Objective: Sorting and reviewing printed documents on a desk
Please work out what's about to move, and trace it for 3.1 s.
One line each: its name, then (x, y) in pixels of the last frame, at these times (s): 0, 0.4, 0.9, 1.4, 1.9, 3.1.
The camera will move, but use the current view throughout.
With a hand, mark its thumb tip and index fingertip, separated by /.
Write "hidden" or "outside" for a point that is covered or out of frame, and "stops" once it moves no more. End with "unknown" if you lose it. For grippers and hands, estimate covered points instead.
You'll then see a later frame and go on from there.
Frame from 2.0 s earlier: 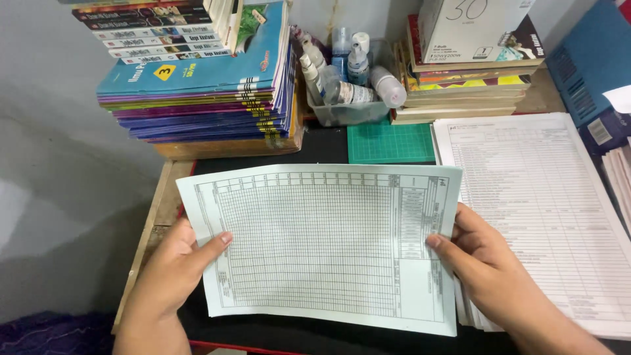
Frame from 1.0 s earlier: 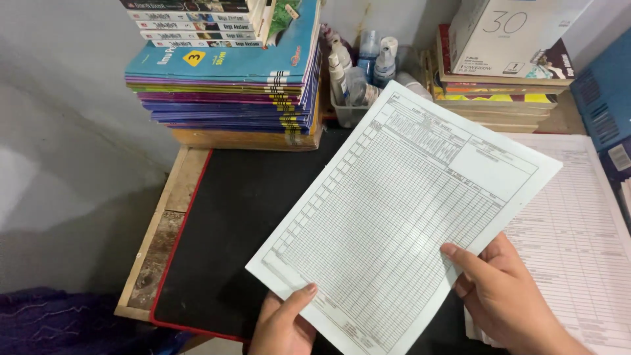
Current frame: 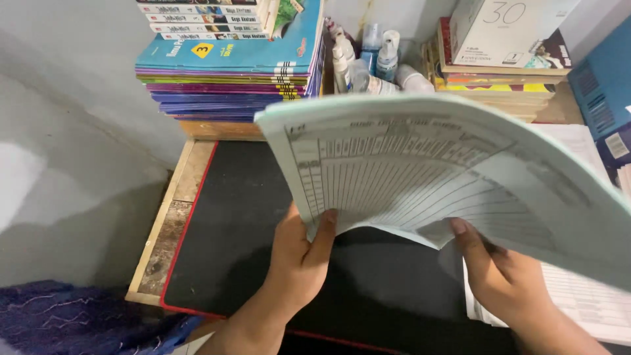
stack of green time sheets: (424, 177) (423, 159) (424, 169) (400, 163) (374, 233) (379, 220)
left hand: (333, 217)/(324, 177) (333, 214)/(346, 192) (337, 214)/(331, 184) (325, 220)/(332, 204) (324, 245)/(342, 239) (330, 226)/(341, 214)
right hand: (460, 224)/(453, 236) (473, 226)/(480, 201) (462, 225)/(466, 196) (456, 232)/(454, 193) (425, 254)/(423, 220) (436, 246)/(441, 199)

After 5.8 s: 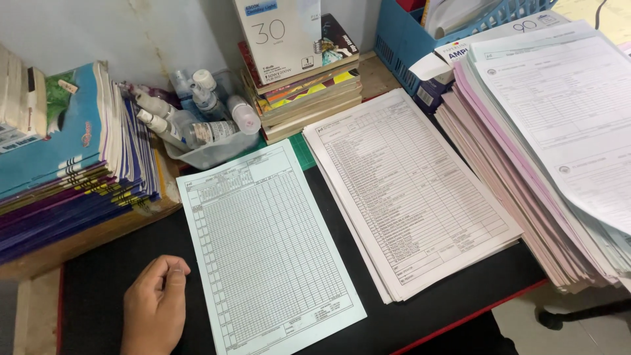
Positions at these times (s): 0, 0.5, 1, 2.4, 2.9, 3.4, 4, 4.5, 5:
white two-part form sheet: (572, 123) (515, 166) (478, 193) (406, 188) stops
pale green time sheet: hidden (545, 131) (545, 131) (545, 131) (545, 131) (408, 200) (273, 268) (278, 271) (285, 262)
left hand: (176, 271)/(189, 278) (181, 265)/(195, 273) (249, 299)/(245, 308) (233, 287)/(231, 301) (232, 291)/(229, 307) (235, 292)/(234, 302) (227, 283)/(211, 258) (208, 274)/(185, 254) (204, 265)/(186, 235)

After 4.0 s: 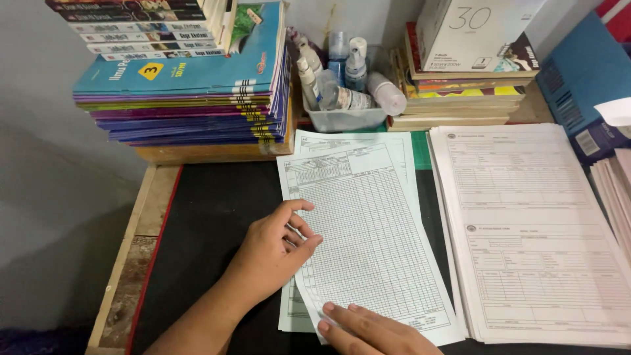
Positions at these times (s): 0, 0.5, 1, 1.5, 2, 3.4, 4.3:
pale green time sheet: (367, 247) (359, 251) (366, 246) (377, 247) (360, 231) stops
white checklist sheet: outside outside outside outside outside outside (562, 265)
left hand: (319, 241)/(313, 212) (304, 225)/(291, 199) (304, 216)/(301, 183) (300, 199)/(291, 176) (307, 205)/(297, 182) (308, 215)/(306, 191) (345, 262)/(344, 230)
right hand: (333, 354)/(320, 325) (381, 351)/(377, 293) (402, 347)/(402, 326) (398, 340)/(402, 345) (378, 335)/(373, 332) unknown

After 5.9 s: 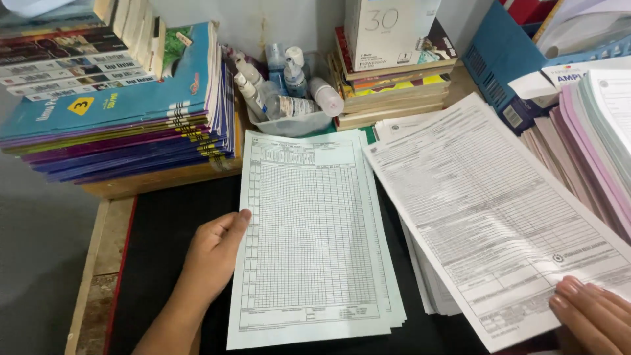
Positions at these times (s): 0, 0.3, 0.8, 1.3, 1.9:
white checklist sheet: (488, 217) (481, 210) (477, 202) stops
left hand: (248, 213)/(253, 239) (258, 216)/(248, 242) (260, 217)/(245, 221) (269, 224)/(257, 219) (266, 225)/(259, 219)
right hand: (547, 353)/(552, 301) (528, 316)/(529, 290) (518, 302)/(498, 285) (388, 321)/(388, 254) (372, 293)/(372, 232)

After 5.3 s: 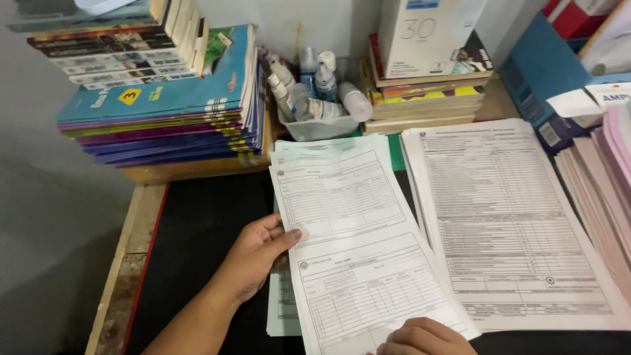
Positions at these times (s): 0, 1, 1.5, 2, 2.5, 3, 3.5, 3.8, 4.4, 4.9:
white two-part form sheet: (360, 247) (395, 260) (525, 205) (491, 217) (494, 223) (507, 228) (498, 236) (501, 237) (498, 221) (501, 221)
left hand: (300, 233)/(306, 219) (271, 204)/(275, 222) (290, 226)/(288, 206) (279, 222)/(256, 181) (344, 266)/(345, 248) (515, 197)/(526, 134) (566, 145)/(524, 119) (571, 141)/(526, 112) (403, 169)/(400, 166) (401, 164)/(400, 165)
right hand: (372, 351)/(376, 354) (466, 331)/(461, 325) (580, 324)/(568, 308) (553, 320)/(541, 291) (523, 323)/(536, 295) (540, 336)/(542, 329) (548, 344)/(542, 333) (556, 346)/(545, 342) (562, 347)/(544, 343) (549, 339)/(532, 330)

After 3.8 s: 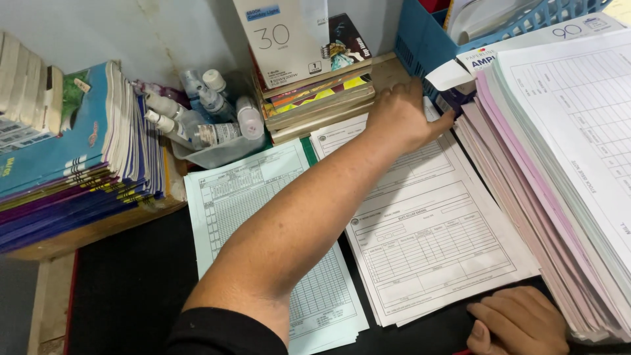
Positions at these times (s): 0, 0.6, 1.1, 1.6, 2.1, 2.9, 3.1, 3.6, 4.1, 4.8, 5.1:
white two-part form sheet: (422, 215) (414, 202) (415, 202) (412, 199) (412, 199) (412, 199) (410, 201) (403, 207) (392, 216) (409, 213) (414, 218)
stack of white printed forms: (363, 266) (363, 266) (363, 266) (363, 266) (363, 266) (363, 266) (363, 266) (411, 260) (413, 229) (419, 225) (421, 230)
left hand: (456, 111)/(417, 89) (314, 174)/(314, 170) (311, 169)/(314, 169) (276, 301)/(265, 303) (275, 333)/(276, 297) outside/(263, 321) outside/(269, 320) (362, 343)/(365, 298) (355, 226)/(350, 205) (378, 230)/(360, 199) (384, 284)/(333, 198)
right hand: (477, 314)/(471, 310) (485, 311)/(473, 309) (470, 309)/(458, 302) (476, 312)/(464, 307) (457, 311)/(451, 286) (440, 309)/(430, 285) (436, 305)/(430, 298) (473, 250)/(479, 235) (429, 338)/(420, 308) (508, 326)/(495, 313) outside/(472, 322)

